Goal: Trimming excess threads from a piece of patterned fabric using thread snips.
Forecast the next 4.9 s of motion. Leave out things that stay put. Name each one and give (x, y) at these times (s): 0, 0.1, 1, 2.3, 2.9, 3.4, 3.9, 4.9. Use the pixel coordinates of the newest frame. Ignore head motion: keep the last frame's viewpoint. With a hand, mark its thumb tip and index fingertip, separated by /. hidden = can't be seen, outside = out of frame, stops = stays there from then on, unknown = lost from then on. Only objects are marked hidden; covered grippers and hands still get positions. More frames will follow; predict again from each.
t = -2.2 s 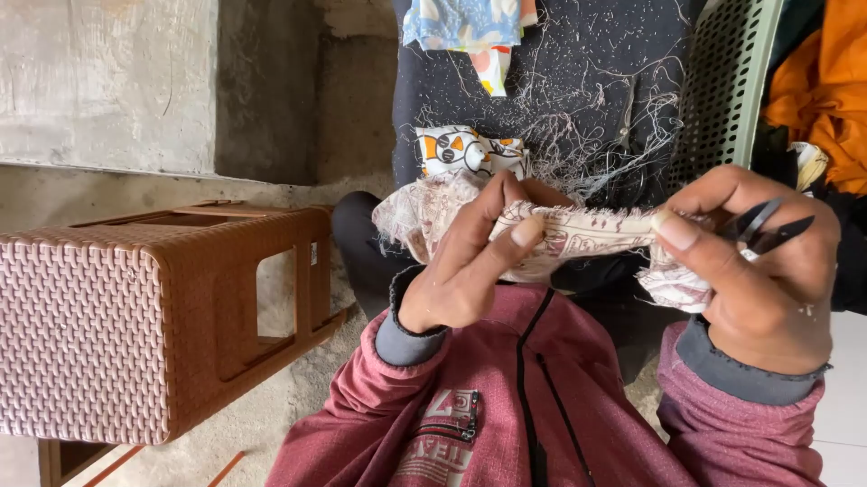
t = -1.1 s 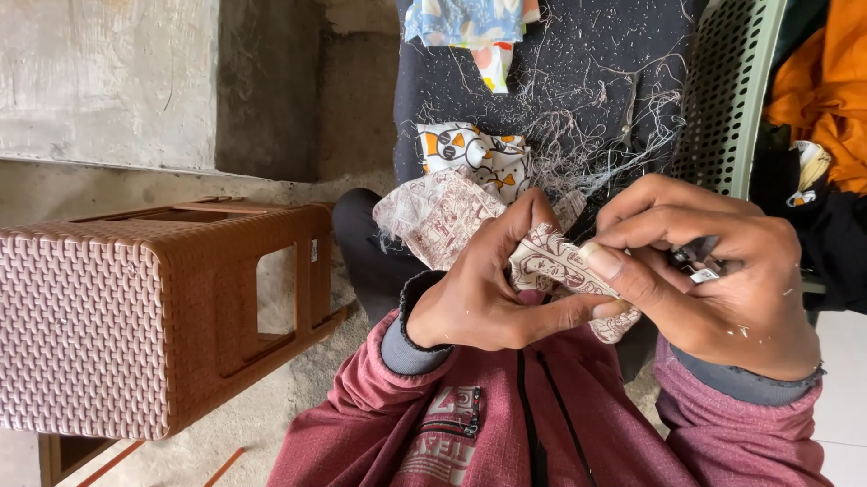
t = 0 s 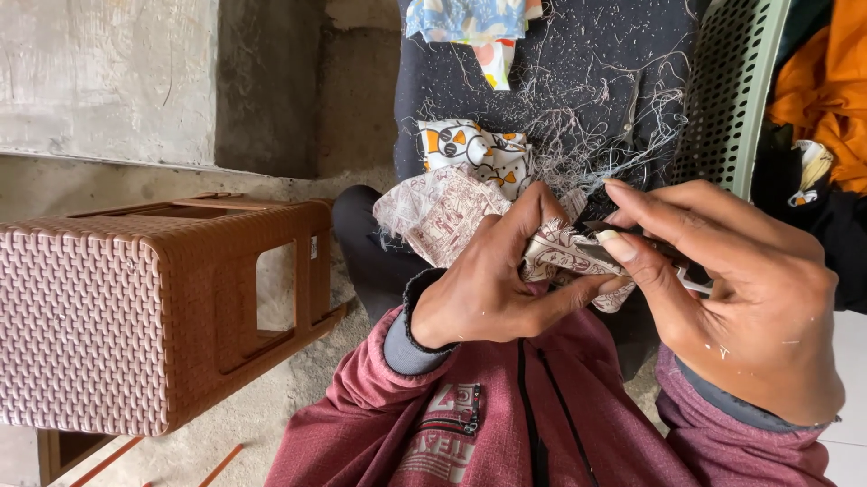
cream fabric with maroon print: (542, 246) (542, 246) (545, 245) (525, 235) (525, 238) (525, 231) (528, 226) (520, 239)
black thread snips: (637, 248) (637, 245) (716, 237) (729, 209) (794, 172) (764, 172) (670, 241) (682, 265)
left hand: (604, 283)/(559, 236) (608, 285)/(553, 238) (601, 282)/(556, 231) (586, 271)/(531, 217) (574, 271)/(539, 218) (559, 251)/(501, 227) (554, 240)/(565, 222) (569, 275)/(533, 239)
right hand: (613, 236)/(613, 180) (613, 229)/(615, 180) (644, 187)/(661, 142) (662, 184)/(658, 190) (719, 131)/(729, 146) (684, 150)/(684, 154) (587, 256)/(595, 258) (596, 280)/(593, 280)

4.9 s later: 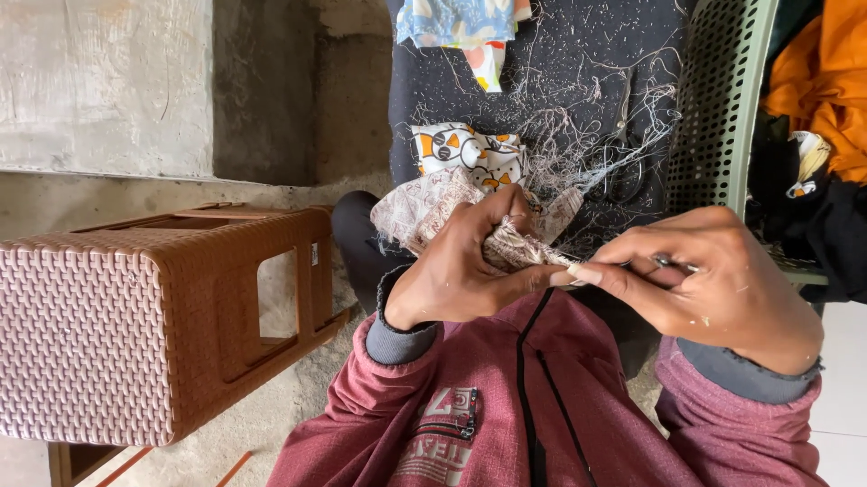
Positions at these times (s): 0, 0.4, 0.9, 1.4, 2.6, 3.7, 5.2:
cream fabric with maroon print: (509, 241) (502, 243) (499, 239) (513, 234) (518, 274) (510, 266) (497, 258)
black thread snips: (671, 262) (725, 237) (727, 178) (619, 228) (641, 252) (687, 265) (730, 280)
left hand: (559, 276)/(521, 240) (558, 287)/(502, 242) (552, 282)/(507, 221) (549, 268)/(525, 229) (577, 326)/(528, 280) (542, 296)/(504, 249) (574, 282)/(513, 256)
right hand: (586, 280)/(583, 279) (633, 238)/(655, 268) (634, 175)/(675, 100) (525, 256)/(535, 218) (572, 288)/(581, 288) (606, 315)/(601, 307) (623, 283)/(623, 281)

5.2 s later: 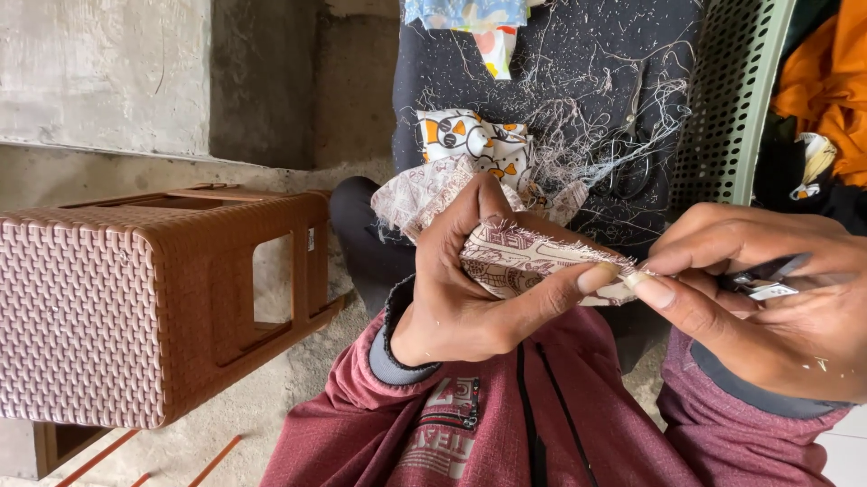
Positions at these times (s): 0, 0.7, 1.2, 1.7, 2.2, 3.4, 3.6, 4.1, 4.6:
black thread snips: (759, 280) (765, 277) (710, 288) (684, 285) (679, 282) (681, 267) (687, 269) (662, 267) (718, 250)
left hand: (600, 277)/(536, 248) (603, 280)/(493, 248) (598, 274)/(514, 252) (595, 270)/(519, 255) (592, 274)/(520, 257) (580, 277)/(521, 255) (583, 271)/(516, 248) (587, 264)/(516, 236) (583, 266)/(500, 233)
right hand: (644, 279)/(644, 277) (665, 279)/(641, 277) (652, 262)/(630, 211) (631, 261)/(616, 216) (626, 249)/(610, 207) (577, 282)/(587, 239) (591, 256)/(585, 243) (619, 231)/(616, 224) (655, 249)/(639, 159)

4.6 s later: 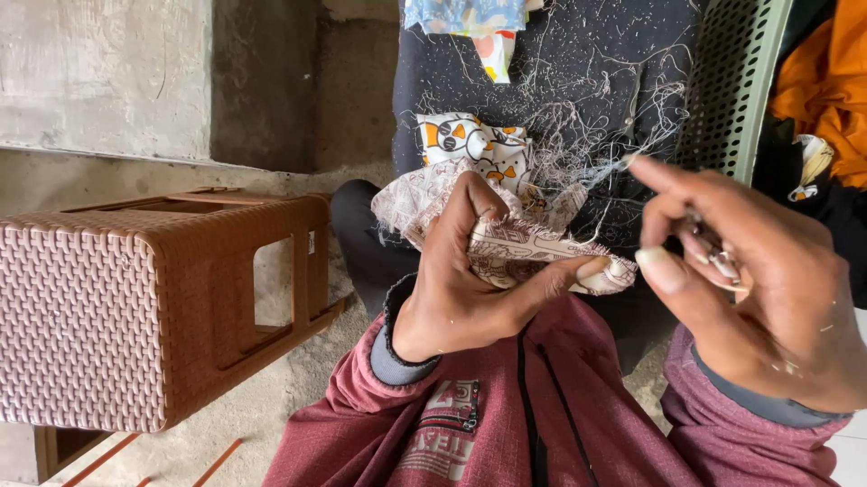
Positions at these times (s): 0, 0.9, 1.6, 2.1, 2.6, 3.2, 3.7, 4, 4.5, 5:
cream fabric with maroon print: (518, 241) (520, 246) (515, 237) (518, 242) (508, 231) (526, 217) (549, 219) (553, 205) (514, 233) (528, 230)
black thread snips: (711, 250) (718, 234) (729, 193) (710, 231) (788, 180) (747, 220) (849, 160) (825, 168) (594, 206) (712, 213)
left hand: (578, 267)/(496, 235) (595, 281)/(519, 229) (580, 266)/(490, 220) (587, 275)/(505, 221) (570, 257)/(478, 218) (547, 233)/(480, 209) (485, 253)/(468, 231) (475, 228)/(451, 224) (543, 236)/(534, 230) (480, 253)/(409, 231)
right hand: (649, 249)/(633, 161) (642, 217)/(634, 232) (635, 180)/(649, 112) (613, 199)/(612, 208) (665, 139)/(712, 129) (640, 211)/(652, 222) (778, 145)/(800, 142) (793, 111)/(815, 111) (533, 254)/(531, 220) (631, 242)/(635, 229)

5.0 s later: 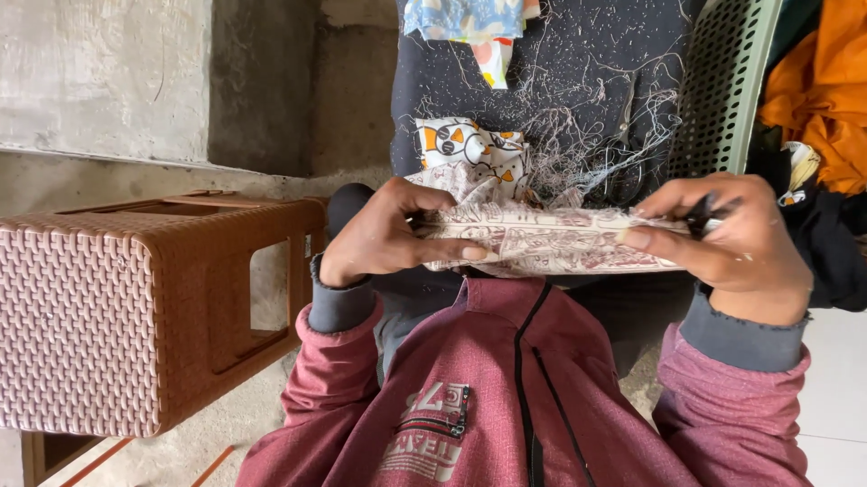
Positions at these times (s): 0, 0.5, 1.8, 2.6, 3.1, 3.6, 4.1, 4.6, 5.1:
cream fabric with maroon print: (528, 233) (542, 218) (502, 235) (510, 218) (515, 218) (519, 219) (516, 228) (514, 222) (516, 215)
black thread snips: (707, 216) (804, 188) (588, 209) (630, 170) (647, 154) (658, 164) (654, 147) (666, 134) (660, 127)
left hand: (482, 255)/(412, 233) (427, 233)/(392, 228) (512, 200)/(520, 187) (455, 162)/(468, 165) (499, 218)/(483, 182) (528, 207)/(523, 183) (561, 266)/(526, 221) (556, 259)/(555, 194) (570, 246)/(528, 257)
right hand: (629, 245)/(633, 232) (718, 178)/(737, 170) (507, 219)/(518, 211) (568, 147)/(562, 161) (588, 122)/(584, 146) (593, 129)/(580, 149) (593, 105)/(597, 131) (604, 88)/(609, 111) (605, 77)/(610, 107)

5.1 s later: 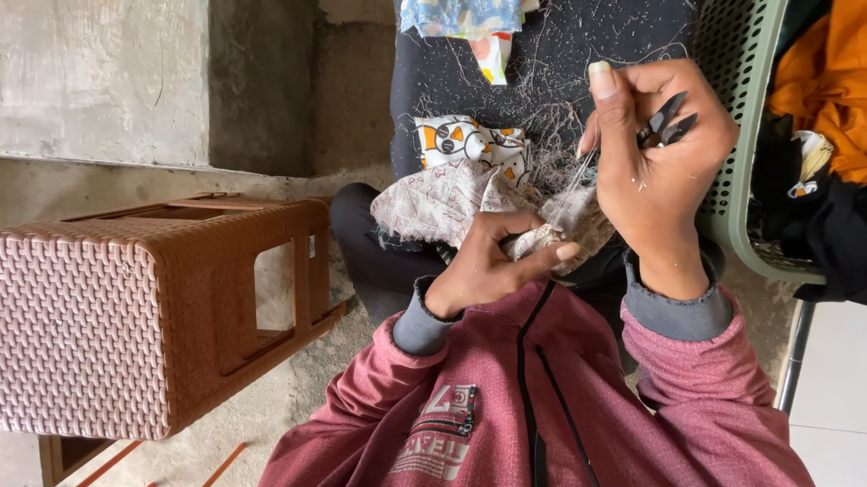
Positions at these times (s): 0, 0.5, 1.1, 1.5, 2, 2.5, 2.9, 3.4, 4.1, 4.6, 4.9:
cream fabric with maroon print: (515, 216) (507, 220) (513, 220) (512, 216) (506, 220) (519, 222) (517, 222) (515, 229) (511, 236) (515, 226) (524, 222)
black thread snips: (661, 126) (615, 117) (659, 74) (608, 146) (617, 213) (646, 216) (645, 236) (598, 254) (587, 218) (627, 186) (669, 179)
left hand: (570, 248)/(528, 259) (588, 295)/(606, 263) (583, 294)/(591, 277) (567, 265)/(581, 246) (537, 235)/(549, 214) (512, 200)/(516, 220) (488, 180)/(489, 206) (521, 200)/(531, 211) (518, 191)/(526, 203) (506, 196)/(484, 233) (503, 204)/(485, 237)
right hand: (603, 75)/(609, 106) (564, 78)/(584, 108) (618, 29)/(634, 71) (546, 142)/(551, 129) (551, 233)/(551, 223) (579, 211)/(583, 212) (584, 212)/(596, 212) (533, 284)/(532, 252) (518, 202)/(521, 212) (582, 152)/(570, 163) (629, 136)/(617, 141)

